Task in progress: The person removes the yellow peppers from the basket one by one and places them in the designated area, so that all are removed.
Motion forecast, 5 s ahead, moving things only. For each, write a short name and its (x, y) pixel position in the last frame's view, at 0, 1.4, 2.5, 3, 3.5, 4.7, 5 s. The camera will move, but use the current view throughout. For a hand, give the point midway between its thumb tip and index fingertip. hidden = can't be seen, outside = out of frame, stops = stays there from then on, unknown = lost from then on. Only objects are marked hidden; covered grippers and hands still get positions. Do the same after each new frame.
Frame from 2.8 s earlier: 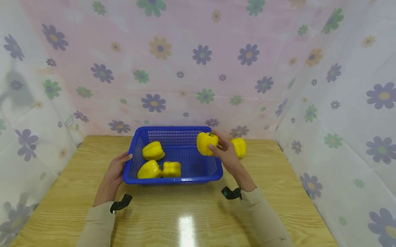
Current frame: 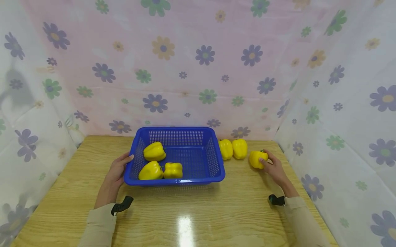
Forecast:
yellow bell pepper: (258, 160) (254, 150) stops
right hand: (267, 154) (260, 144) (264, 138) (255, 128) (230, 131) (182, 157) (178, 165)

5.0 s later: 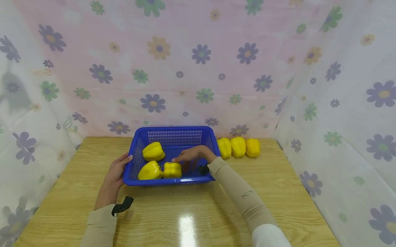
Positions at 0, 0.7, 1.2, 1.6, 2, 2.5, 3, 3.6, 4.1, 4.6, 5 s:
yellow bell pepper: (172, 170) (172, 168) (173, 169) (173, 168) (179, 160) (180, 159) (180, 159) (181, 158) (181, 159) (183, 156) (191, 148)
right hand: (177, 164) (176, 161) (177, 165) (175, 164) (181, 156) (181, 155) (181, 154) (181, 153) (182, 153) (183, 150) (193, 140)

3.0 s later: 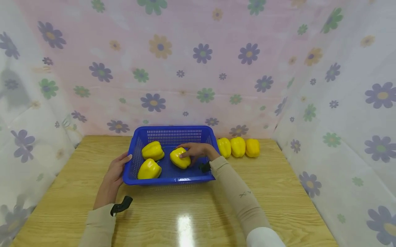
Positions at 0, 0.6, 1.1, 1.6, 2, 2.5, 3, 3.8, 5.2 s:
yellow bell pepper: (180, 158) (181, 158) (181, 158) (183, 155) (192, 147) (210, 141) (229, 153) (230, 166) (231, 167)
right hand: (180, 154) (181, 152) (182, 153) (183, 150) (193, 140) (219, 135) (238, 146) (236, 160) (235, 160)

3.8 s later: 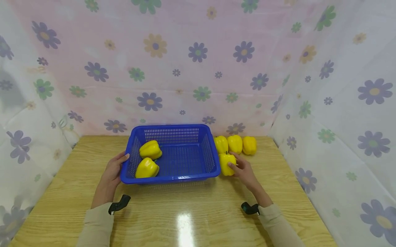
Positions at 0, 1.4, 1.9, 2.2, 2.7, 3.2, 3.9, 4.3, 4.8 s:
right hand: (233, 158) (232, 158) (237, 158) (241, 154) (219, 151) (189, 147) (168, 140) (163, 151) (157, 162)

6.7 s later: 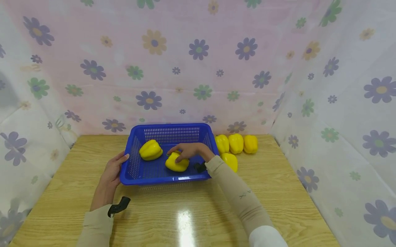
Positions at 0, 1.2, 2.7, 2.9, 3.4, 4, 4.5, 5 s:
yellow bell pepper: (177, 162) (179, 161) (185, 151) (190, 149) (206, 148) (237, 171) (248, 165) (248, 165)
right hand: (174, 159) (176, 159) (183, 148) (189, 145) (213, 142) (245, 165) (258, 160) (256, 159)

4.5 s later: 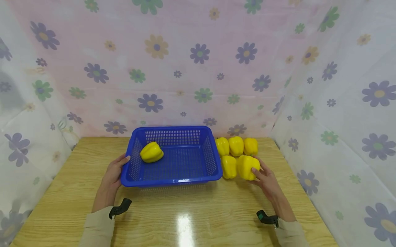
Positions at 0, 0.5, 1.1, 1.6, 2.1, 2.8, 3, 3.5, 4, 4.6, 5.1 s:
right hand: (258, 163) (257, 162) (253, 160) (251, 159) (254, 160) (251, 157) (240, 156) (206, 149) (184, 134) (169, 139) (162, 149)

